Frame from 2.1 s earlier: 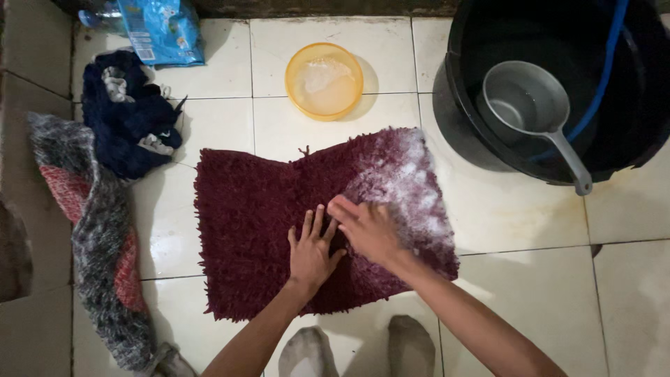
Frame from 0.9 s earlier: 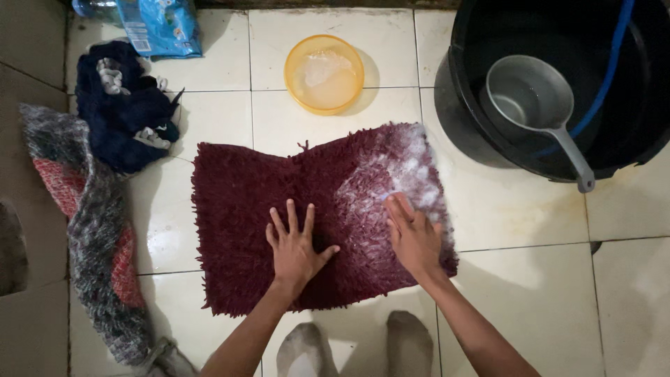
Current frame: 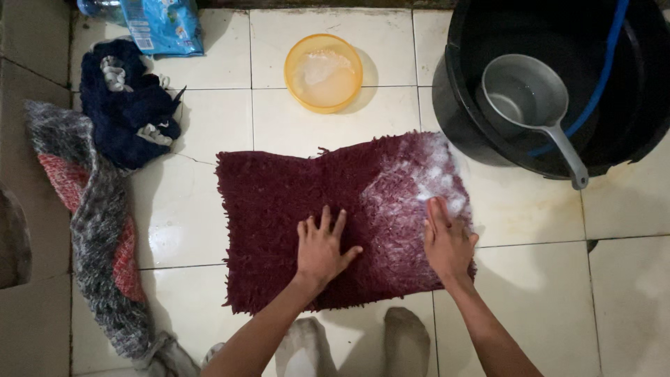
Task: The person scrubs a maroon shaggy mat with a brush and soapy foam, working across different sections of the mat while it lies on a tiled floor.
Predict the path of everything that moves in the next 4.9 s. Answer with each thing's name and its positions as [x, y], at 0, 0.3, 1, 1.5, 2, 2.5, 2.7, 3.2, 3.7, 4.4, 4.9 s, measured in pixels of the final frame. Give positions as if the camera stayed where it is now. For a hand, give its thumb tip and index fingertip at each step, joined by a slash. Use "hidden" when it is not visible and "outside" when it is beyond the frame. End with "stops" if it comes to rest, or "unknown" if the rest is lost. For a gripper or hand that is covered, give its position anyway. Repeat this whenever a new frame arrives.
pink scrub brush: [439, 213] [388, 203] [362, 195] [362, 191] [368, 179] [376, 172] [366, 183] [357, 180] [347, 180] [361, 172] [370, 170]
left hand: [360, 249]/[341, 211] [344, 224]/[339, 192] [339, 233]/[341, 195] stops
right hand: [427, 224]/[434, 201] [379, 213]/[383, 186] [348, 209]/[341, 188] [357, 206]/[348, 192] [361, 191]/[351, 171] [372, 182]/[366, 173] [368, 195]/[361, 192] [349, 195]/[343, 174] [347, 191]/[339, 177] [359, 186]/[346, 164] [367, 186]/[363, 165]

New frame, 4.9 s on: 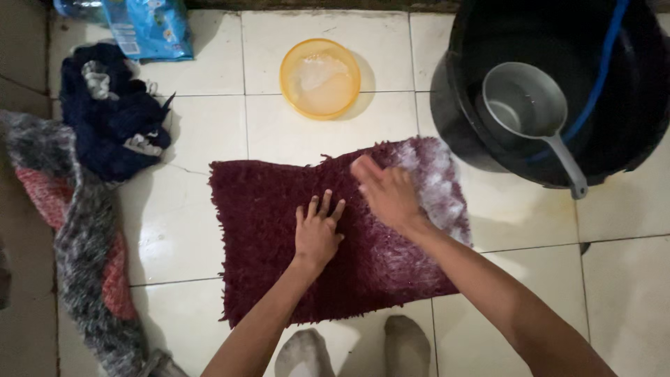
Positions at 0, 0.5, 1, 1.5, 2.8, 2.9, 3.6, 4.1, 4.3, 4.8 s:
pink scrub brush: [368, 171] [372, 163] [375, 162] [382, 160] [339, 181] [360, 163] [389, 161] [388, 170] [355, 191] [387, 173]
left hand: [339, 237]/[342, 199] [338, 239]/[340, 201] [337, 239]/[340, 200] [339, 239]/[341, 199] [340, 236]/[339, 200] [339, 235]/[340, 198] [340, 233]/[326, 200] stops
right hand: [367, 187]/[362, 166] [364, 176]/[363, 155] [368, 170]/[367, 158] [371, 167]/[372, 147] [341, 189]/[332, 170] [357, 177]/[347, 162] [380, 175]/[381, 151] [374, 183]/[370, 160] [359, 200]/[357, 195] [378, 178]/[379, 152]

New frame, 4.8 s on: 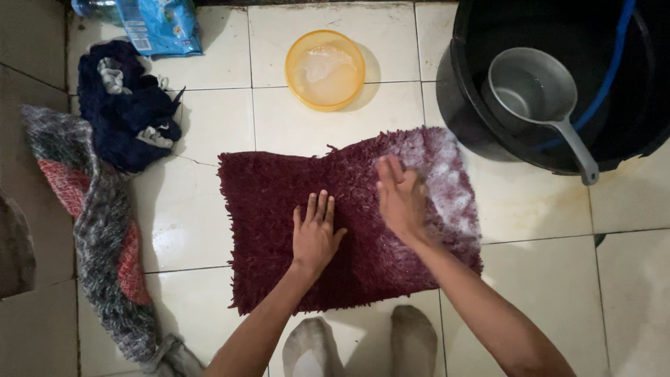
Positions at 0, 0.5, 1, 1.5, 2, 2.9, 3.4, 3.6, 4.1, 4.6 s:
pink scrub brush: [390, 172] [399, 174] [398, 178] [374, 193] [359, 203] [384, 155] [401, 178] [354, 223] [379, 205] [403, 192]
right hand: [381, 176]/[382, 151] [384, 183]/[389, 154] [388, 184]/[389, 185] [371, 200]/[364, 202] [349, 213]/[349, 197] [378, 164]/[374, 142] [394, 188]/[394, 164] [355, 230]/[348, 212] [371, 209]/[367, 197] [393, 200]/[397, 178]

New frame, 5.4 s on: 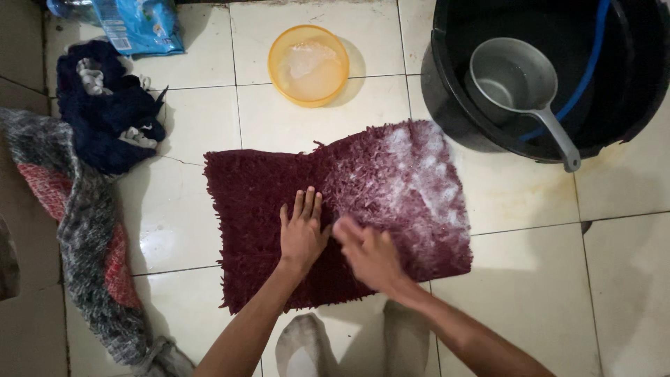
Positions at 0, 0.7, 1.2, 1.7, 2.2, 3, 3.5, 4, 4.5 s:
pink scrub brush: [350, 231] [352, 232] [403, 202] [394, 176] [351, 226] [382, 204] [373, 211] [367, 219] [351, 232]
maroon shaggy mat: [338, 217] [336, 216] [336, 213] [335, 212] [337, 201] stops
left hand: [330, 227]/[316, 193] [331, 227]/[316, 193] [330, 236]/[333, 209] [330, 224]/[327, 193] [330, 241]/[322, 208] stops
right hand: [350, 238]/[343, 222] [353, 243]/[339, 224] [393, 216]/[398, 190] [386, 189]/[389, 162] [347, 245]/[341, 220] [374, 220]/[370, 200] [368, 221]/[362, 207] [361, 232]/[357, 215] [347, 249]/[338, 227]

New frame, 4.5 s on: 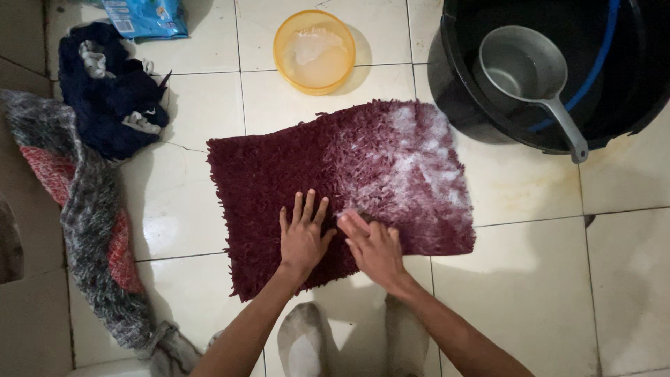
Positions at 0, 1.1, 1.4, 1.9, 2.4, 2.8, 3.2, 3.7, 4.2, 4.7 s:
pink scrub brush: [354, 224] [366, 222] [399, 199] [372, 228] [363, 237] [421, 205] [402, 228] [396, 242] [382, 251] [359, 268]
left hand: [333, 232]/[325, 198] [335, 233]/[326, 199] [336, 232]/[327, 198] [336, 234]/[327, 200] [334, 234]/[326, 200] [336, 232]/[326, 198] [346, 254]/[326, 200] stops
right hand: [349, 240]/[341, 219] [360, 239]/[353, 219] [387, 214]/[385, 191] [367, 238]/[360, 227] [357, 253]/[351, 229] [407, 216]/[414, 194] [392, 243]/[393, 218] [390, 256]/[386, 234] [388, 261]/[378, 242] [357, 285]/[349, 263]

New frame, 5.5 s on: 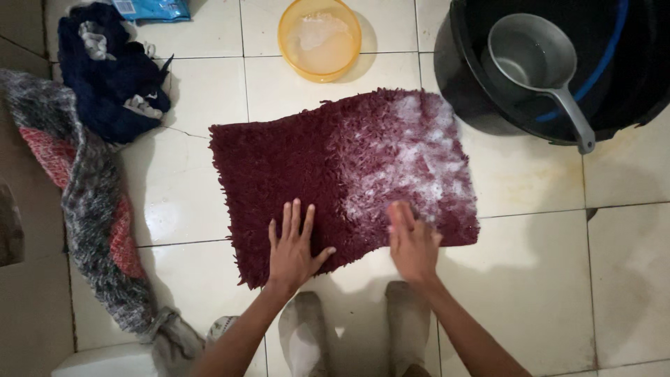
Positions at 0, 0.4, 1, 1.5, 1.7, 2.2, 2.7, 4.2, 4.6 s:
pink scrub brush: [402, 217] [350, 249] [366, 230] [355, 236] [386, 201] [390, 194] [371, 199] [327, 221] [360, 178]
right hand: [388, 232]/[392, 213] [345, 270]/[337, 247] [360, 247]/[348, 225] [354, 249]/[345, 232] [377, 217]/[378, 190] [379, 210]/[376, 186] [365, 211]/[354, 193] [319, 233]/[309, 219] [355, 187]/[348, 172]

